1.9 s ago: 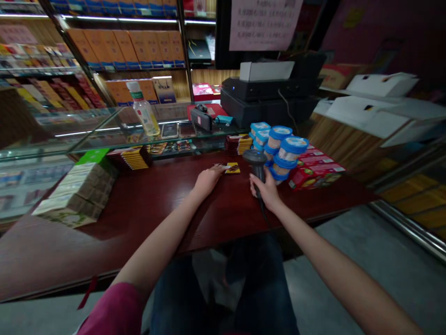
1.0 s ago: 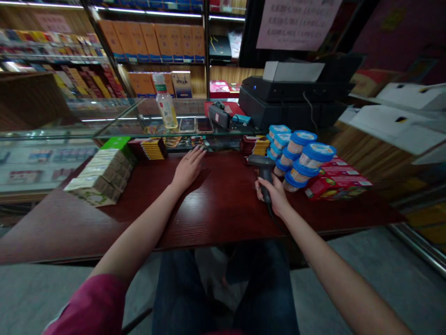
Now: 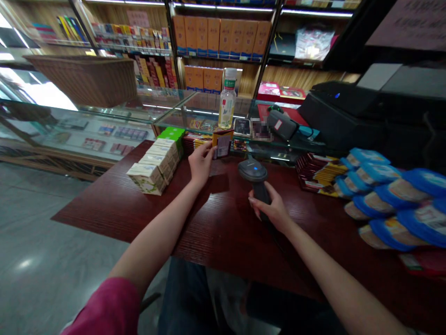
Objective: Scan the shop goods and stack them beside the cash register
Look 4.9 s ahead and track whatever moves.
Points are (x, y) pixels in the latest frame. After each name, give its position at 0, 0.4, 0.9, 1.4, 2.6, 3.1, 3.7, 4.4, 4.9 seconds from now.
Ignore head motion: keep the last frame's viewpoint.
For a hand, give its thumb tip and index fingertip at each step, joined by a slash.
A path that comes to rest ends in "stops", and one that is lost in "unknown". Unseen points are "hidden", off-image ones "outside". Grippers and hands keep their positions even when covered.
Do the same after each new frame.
black handheld barcode scanner: (257, 181) (254, 180) (257, 180) (341, 214) (343, 227) (258, 175) (262, 171) (255, 177) (312, 197)
yellow and maroon packet: (222, 143) (235, 156) (235, 156) (278, 168) (344, 194) hidden hidden hidden hidden
yellow and maroon packet: hidden hidden hidden hidden (203, 139) (203, 139) (218, 145) (232, 156) (265, 156)
left hand: (215, 148)/(216, 143) (233, 158)/(231, 158) (232, 159)/(230, 157) (262, 171)/(266, 163) (256, 173)/(273, 160) (196, 147)/(200, 139) (216, 150)/(211, 150) (226, 162)/(225, 158) (250, 161)/(251, 157)
right hand: (248, 196)/(253, 190) (247, 197)/(252, 188) (250, 194)/(254, 187) (334, 219)/(329, 217) (339, 228)/(331, 227) (256, 179)/(256, 180) (257, 182)/(258, 178) (253, 190)/(251, 182) (305, 202)/(303, 201)

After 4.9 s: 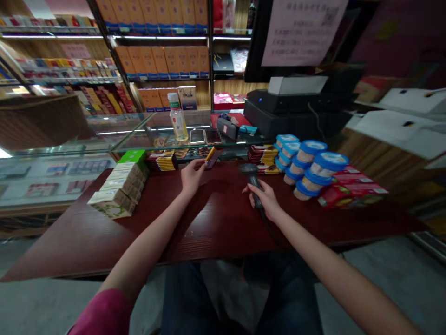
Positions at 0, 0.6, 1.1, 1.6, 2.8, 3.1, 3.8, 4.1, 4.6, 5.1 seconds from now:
black handheld barcode scanner: (253, 179) (295, 193) (266, 188) (212, 177) (204, 186) (213, 181) (292, 193) (292, 192) (283, 192) (208, 176)
yellow and maroon packet: (211, 157) (277, 169) (270, 167) hidden hidden hidden hidden hidden hidden hidden
yellow and maroon packet: hidden hidden (166, 156) (162, 157) (183, 167) (187, 168) (274, 168) (283, 167) (275, 167) hidden
left hand: (206, 164)/(206, 160) (263, 174)/(269, 171) (219, 170)/(228, 157) (160, 170)/(162, 157) (182, 169)/(180, 167) (186, 172)/(183, 169) (261, 171)/(270, 167) (264, 172)/(273, 168) (213, 166)/(218, 154) (160, 168)/(159, 155)
right hand: (248, 183)/(250, 184) (290, 193)/(289, 196) (264, 191)/(260, 189) (211, 183)/(206, 180) (204, 202)/(202, 193) (211, 196)/(211, 189) (285, 196)/(284, 198) (287, 193)/(285, 197) (278, 197)/(279, 201) (204, 181)/(208, 179)

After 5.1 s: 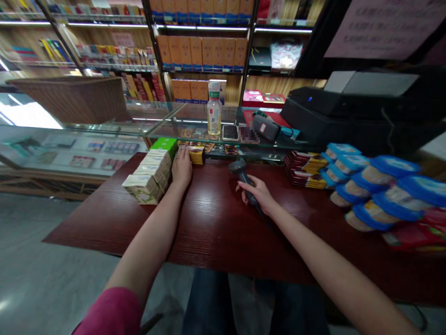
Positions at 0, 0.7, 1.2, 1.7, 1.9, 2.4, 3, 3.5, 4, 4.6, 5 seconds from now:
black handheld barcode scanner: (242, 177) (231, 182) (243, 174) (343, 212) (352, 217) (345, 211) (247, 173) (238, 181) (237, 184) (318, 195) (343, 214)
yellow and maroon packet: (195, 149) (217, 157) (220, 158) (282, 166) (330, 178) (336, 176) hidden hidden hidden hidden hidden
yellow and maroon packet: hidden hidden hidden hidden hidden (196, 149) (196, 149) (213, 156) (215, 158) (261, 161) (324, 174)
left hand: (188, 160)/(189, 146) (214, 162)/(212, 158) (217, 163)/(214, 159) (264, 173)/(268, 165) (301, 183)/(318, 178) (275, 180)/(290, 167) (190, 159)/(194, 148) (211, 157)/(210, 155) (213, 159)/(212, 157) (251, 166)/(254, 158) (308, 176)/(316, 173)
right hand: (239, 182)/(240, 180) (236, 199)/(232, 182) (246, 189)/(242, 174) (349, 226)/(333, 209) (360, 231)/(339, 213) (349, 231)/(336, 206) (247, 190)/(241, 178) (240, 206)/(235, 183) (240, 207)/(235, 185) (315, 215)/(312, 198) (345, 231)/(331, 212)

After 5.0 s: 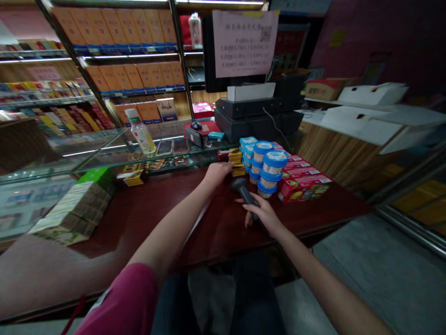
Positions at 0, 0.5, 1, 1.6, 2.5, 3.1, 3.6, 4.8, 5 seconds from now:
black handheld barcode scanner: (244, 192) (242, 193) (180, 190) (166, 186) (177, 182) (245, 190) (247, 187) (171, 180) (167, 183)
yellow and maroon packet: hidden (130, 175) (130, 175) (148, 174) (155, 177) (228, 164) (237, 165) hidden hidden
yellow and maroon packet: hidden hidden hidden hidden hidden hidden (136, 177) (124, 177) (126, 176)
left hand: (227, 169)/(234, 165) (206, 176)/(215, 165) (129, 184)/(129, 172) (146, 178)/(149, 174) (155, 180)/(156, 177) (221, 168)/(226, 164) (230, 173)/(238, 164) (140, 176)/(140, 174) (144, 175)/(144, 176)
right hand: (242, 205)/(240, 193) (242, 203)/(240, 195) (184, 197)/(178, 194) (165, 203)/(165, 193) (175, 198)/(177, 189) (241, 202)/(242, 195) (243, 201)/(244, 190) (171, 199)/(170, 185) (167, 204)/(168, 192)

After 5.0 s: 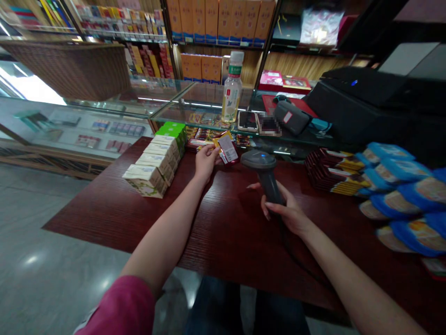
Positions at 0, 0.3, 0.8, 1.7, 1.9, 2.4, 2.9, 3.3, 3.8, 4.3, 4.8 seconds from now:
black handheld barcode scanner: (266, 173) (259, 175) (260, 176) (383, 225) (374, 223) (370, 226) (275, 180) (260, 165) (255, 168) (246, 174) (254, 171)
yellow and maroon packet: (226, 148) (230, 150) (229, 150) outside (445, 202) hidden hidden hidden hidden hidden hidden
yellow and maroon packet: hidden hidden hidden hidden hidden (213, 147) (213, 147) (226, 153) (221, 138) (227, 146) (225, 145)
left hand: (222, 146)/(219, 146) (224, 148)/(221, 148) (223, 148)/(220, 147) (351, 177)/(366, 172) (353, 182)/(358, 182) (317, 180)/(341, 167) (209, 151)/(211, 137) (219, 159)/(228, 151) (212, 143)/(214, 139) (219, 147)/(220, 145) (217, 146)/(217, 145)
right hand: (264, 202)/(258, 184) (261, 205)/(253, 186) (262, 203)/(255, 182) (382, 249)/(369, 217) (374, 246)/(361, 216) (372, 245)/(357, 217) (273, 194)/(268, 175) (260, 182)/(258, 164) (256, 191)/(255, 168) (256, 197)/(249, 175) (261, 196)/(252, 177)

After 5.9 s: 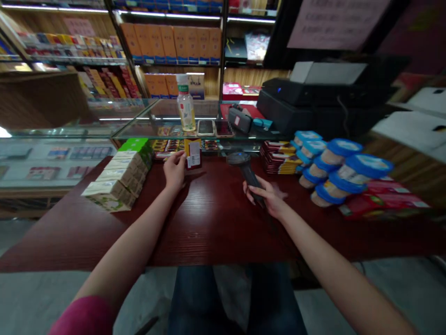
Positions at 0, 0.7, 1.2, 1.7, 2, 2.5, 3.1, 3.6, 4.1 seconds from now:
black handheld barcode scanner: (246, 169) (309, 192) (301, 192) (248, 182) (217, 171) (216, 171) (230, 166) (301, 190) (314, 186)
yellow and maroon packet: (192, 152) (298, 161) hidden hidden hidden hidden hidden hidden hidden
yellow and maroon packet: hidden hidden (173, 155) (173, 155) (182, 157) (188, 157) (195, 156) (285, 150) (298, 156)
left hand: (186, 153)/(186, 151) (285, 162)/(292, 160) (255, 166)/(269, 151) (167, 163)/(170, 153) (177, 160)/(182, 156) unknown
right hand: (248, 186)/(246, 183) (312, 205)/(300, 201) (307, 207)/(295, 196) (255, 197)/(248, 185) (227, 186)/(219, 180) (222, 188)/(219, 183) (233, 184)/(230, 179) (304, 206)/(297, 192) (319, 196)/(306, 191)

